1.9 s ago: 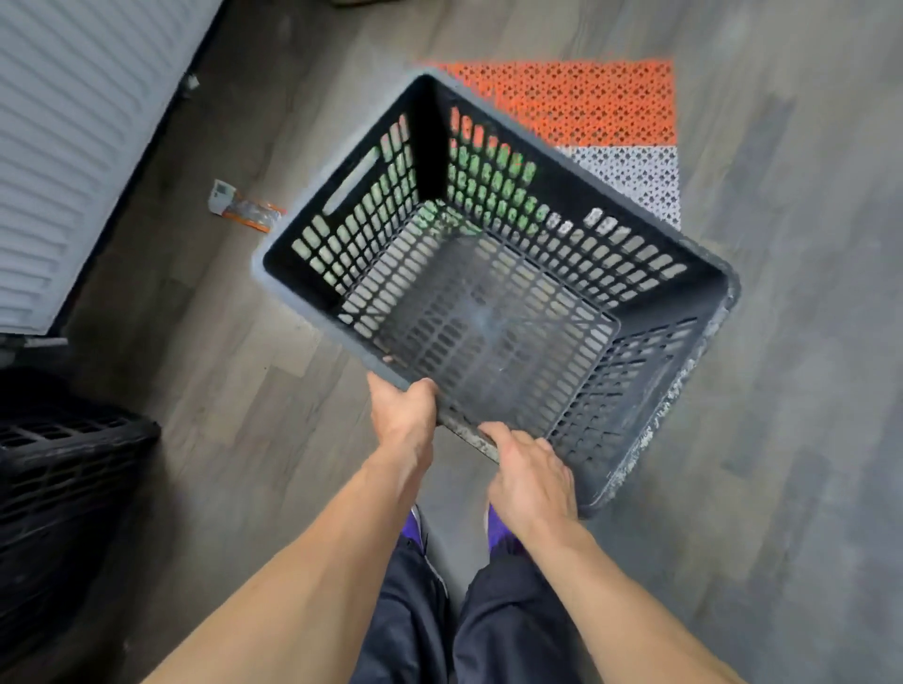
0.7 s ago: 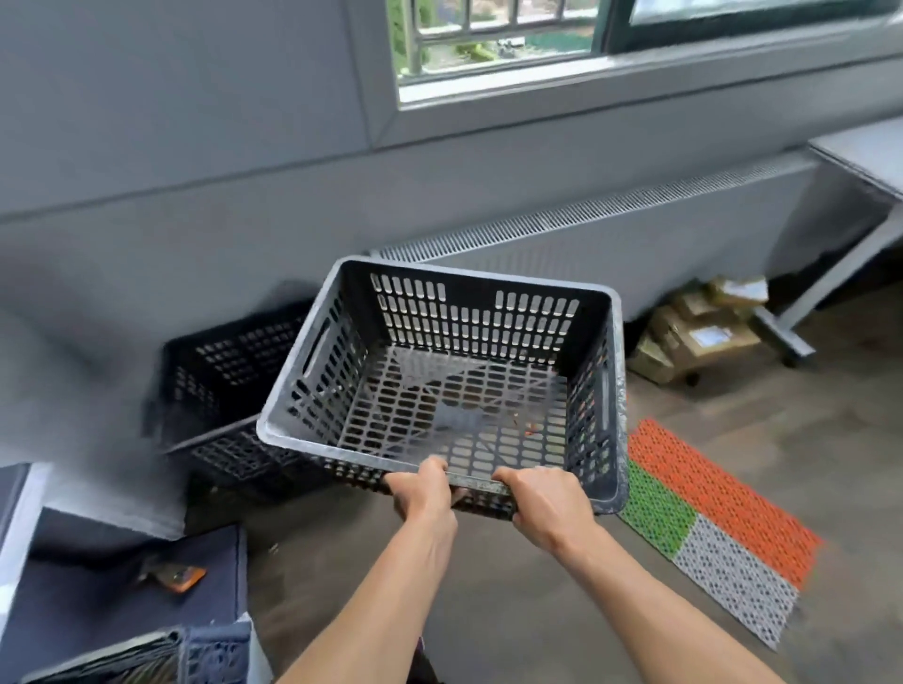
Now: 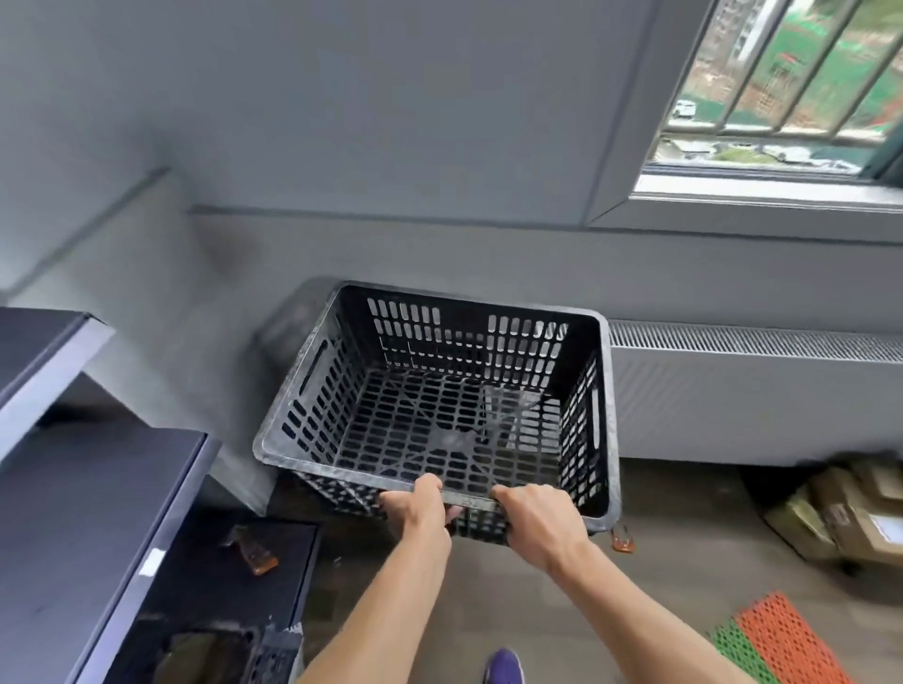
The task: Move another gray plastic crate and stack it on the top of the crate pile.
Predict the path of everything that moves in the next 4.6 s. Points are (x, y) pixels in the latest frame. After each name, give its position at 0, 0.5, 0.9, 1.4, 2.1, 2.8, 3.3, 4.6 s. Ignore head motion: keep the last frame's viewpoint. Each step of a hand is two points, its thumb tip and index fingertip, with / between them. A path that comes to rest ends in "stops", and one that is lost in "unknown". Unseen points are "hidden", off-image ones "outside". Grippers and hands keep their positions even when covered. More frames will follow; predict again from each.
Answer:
dark gray plastic crate: (449, 412) (432, 349) (417, 333) (392, 323) (385, 325) (387, 326) (386, 320) (378, 325)
left hand: (436, 488)/(418, 490) (432, 417)/(419, 419) (422, 396)/(405, 396) (393, 380)/(375, 381) (359, 377)/(359, 394) (270, 350)/(245, 324) (265, 341)/(255, 337) (255, 348)/(244, 341)
right hand: (515, 519)/(500, 503) (505, 426)/(483, 416) (488, 401)/(463, 392) (453, 386)/(432, 372) (435, 383)/(432, 378) (393, 351)/(406, 349) (363, 378)/(342, 364) (474, 341)/(473, 333)

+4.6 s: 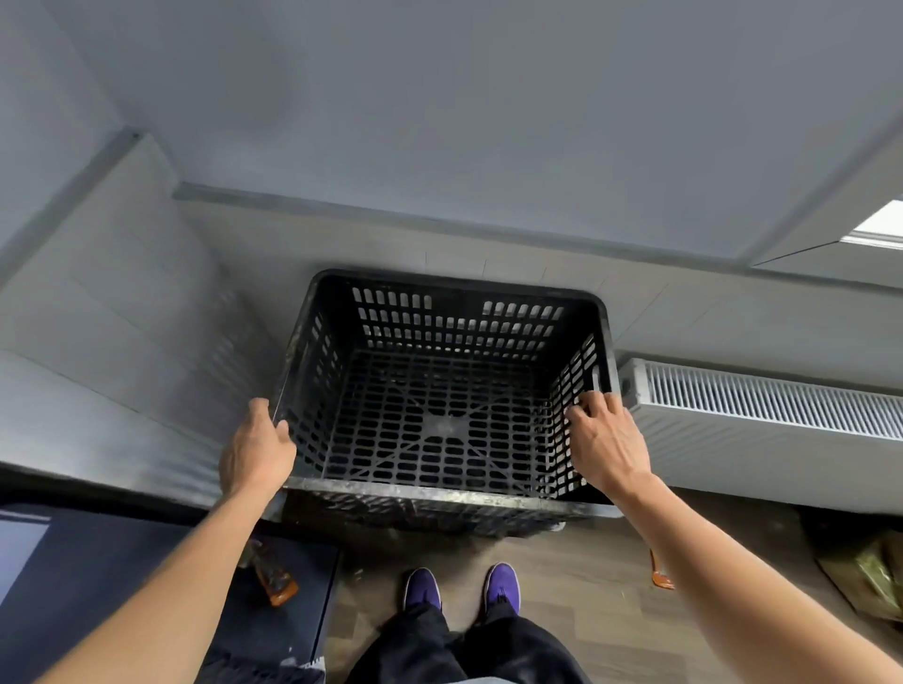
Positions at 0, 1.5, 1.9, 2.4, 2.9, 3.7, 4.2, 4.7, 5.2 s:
left hand: (278, 425)/(262, 409) (290, 427)/(271, 375) (283, 420)/(268, 368) (277, 412)/(260, 363) (281, 423)/(266, 381) stops
right hand: (581, 436)/(577, 419) (600, 429)/(616, 369) (601, 446)/(622, 390) (597, 449)/(616, 389) (606, 444)/(623, 384) (607, 451)/(627, 395) (610, 438)/(627, 386) (613, 446)/(627, 388) (618, 457)/(630, 398)

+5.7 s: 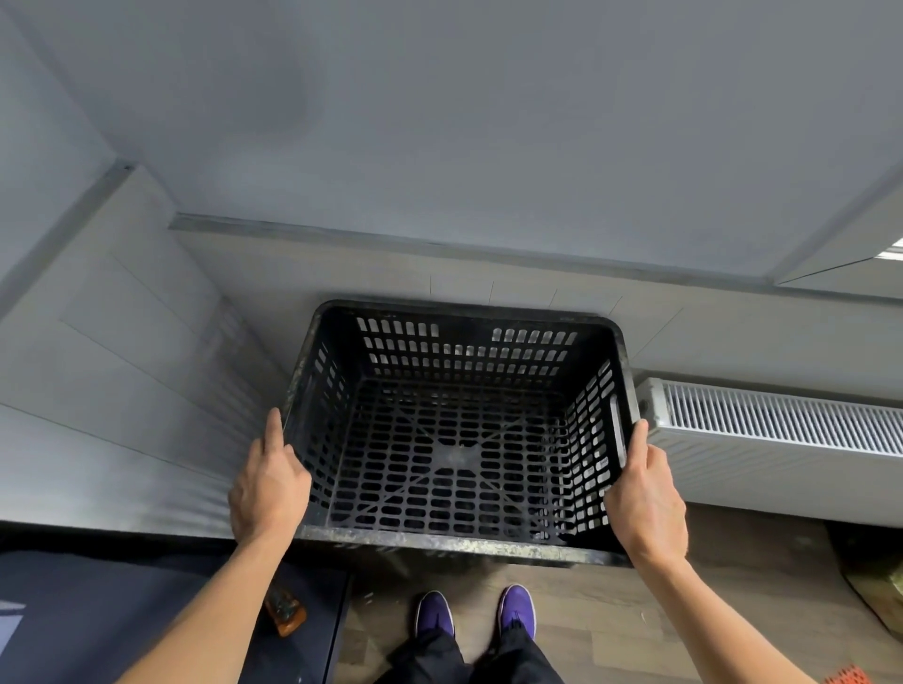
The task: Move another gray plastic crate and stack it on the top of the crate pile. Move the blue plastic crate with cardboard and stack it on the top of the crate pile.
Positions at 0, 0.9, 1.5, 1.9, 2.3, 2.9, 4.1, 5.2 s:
left hand: (288, 450)/(269, 413) (525, 565)/(511, 527) (527, 539)/(517, 492) (529, 594)/(510, 528) (543, 647)/(520, 570) outside outside outside
right hand: (632, 481)/(647, 424) (557, 566)/(565, 552) (576, 549)/(578, 543) (578, 556)/(584, 554) (590, 555)/(586, 566) (585, 562)/(569, 544) outside outside

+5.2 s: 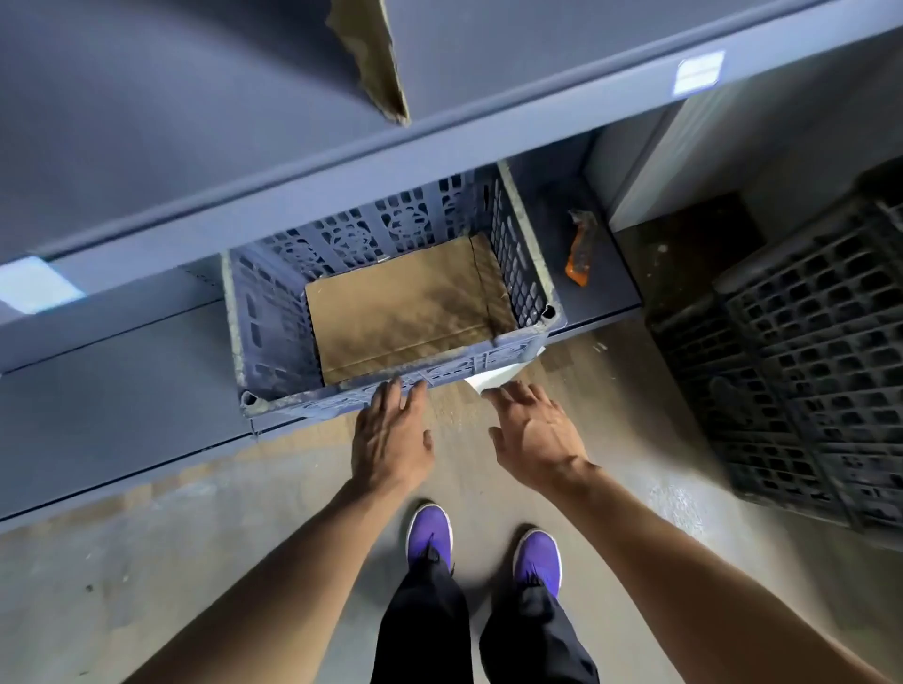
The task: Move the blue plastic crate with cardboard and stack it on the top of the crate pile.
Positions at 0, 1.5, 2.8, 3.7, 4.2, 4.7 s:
blue plastic crate with cardboard: (395, 299) (398, 292) (669, 476) outside hidden hidden
left hand: (426, 429)/(419, 378) (331, 392)/(345, 379) (444, 584)/(511, 571) outside unknown
right hand: (493, 428)/(484, 388) (467, 350)/(454, 343) outside unknown

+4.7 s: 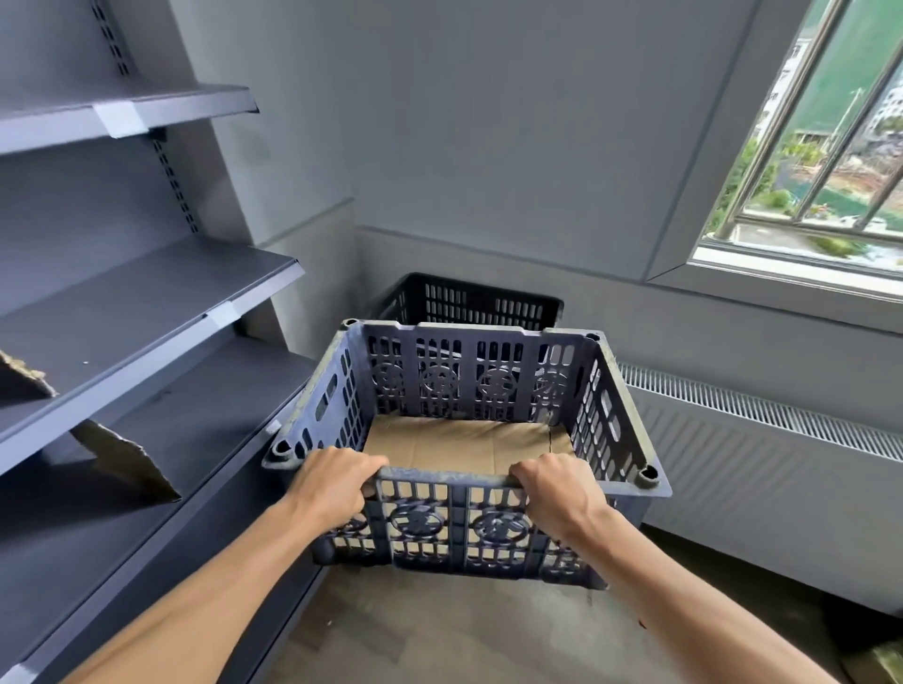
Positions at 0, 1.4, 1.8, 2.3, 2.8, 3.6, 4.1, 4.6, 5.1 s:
blue plastic crate with cardboard: (463, 444) (395, 288) (433, 242) (445, 222) (442, 206) (440, 239) (436, 235) (438, 240) (443, 242)
left hand: (350, 481)/(363, 483) (296, 305)/(318, 304) (346, 256)/(371, 252) (372, 232)/(389, 225) (377, 222)/(382, 218) (381, 247)/(389, 243) (386, 241)/(402, 227) (386, 247)/(397, 239) (390, 246)/(398, 238)
right hand: (537, 480)/(520, 478) (466, 316)/(442, 299) (495, 264)/(475, 252) (499, 235)/(481, 221) (491, 225)/(476, 211) (489, 253)/(476, 240) (476, 248)/(467, 235) (483, 252)/(470, 236) (486, 254)/(474, 238)

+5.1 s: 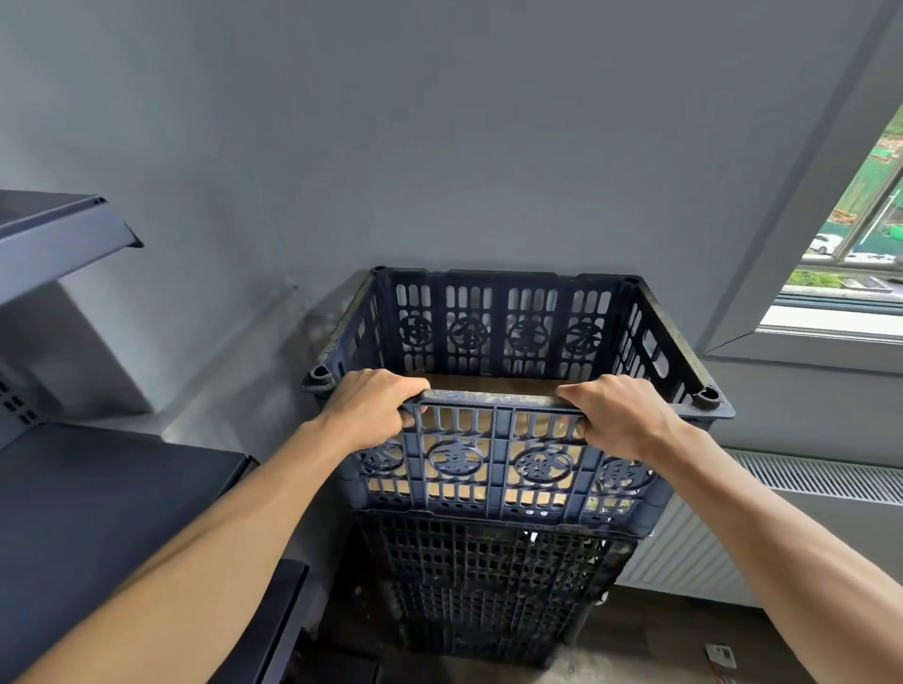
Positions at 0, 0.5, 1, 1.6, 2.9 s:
blue plastic crate with cardboard: (508, 395) (510, 393) (506, 395) (499, 394) (529, 416)
left hand: (413, 407)/(422, 390) (414, 409)/(426, 395) (469, 435)/(468, 374) (457, 422)/(461, 390) (460, 514)/(454, 449)
right hand: (583, 408)/(548, 377) (593, 416)/(579, 401) (535, 415)/(575, 406) (537, 412)/(577, 406) (587, 485)/(588, 400)

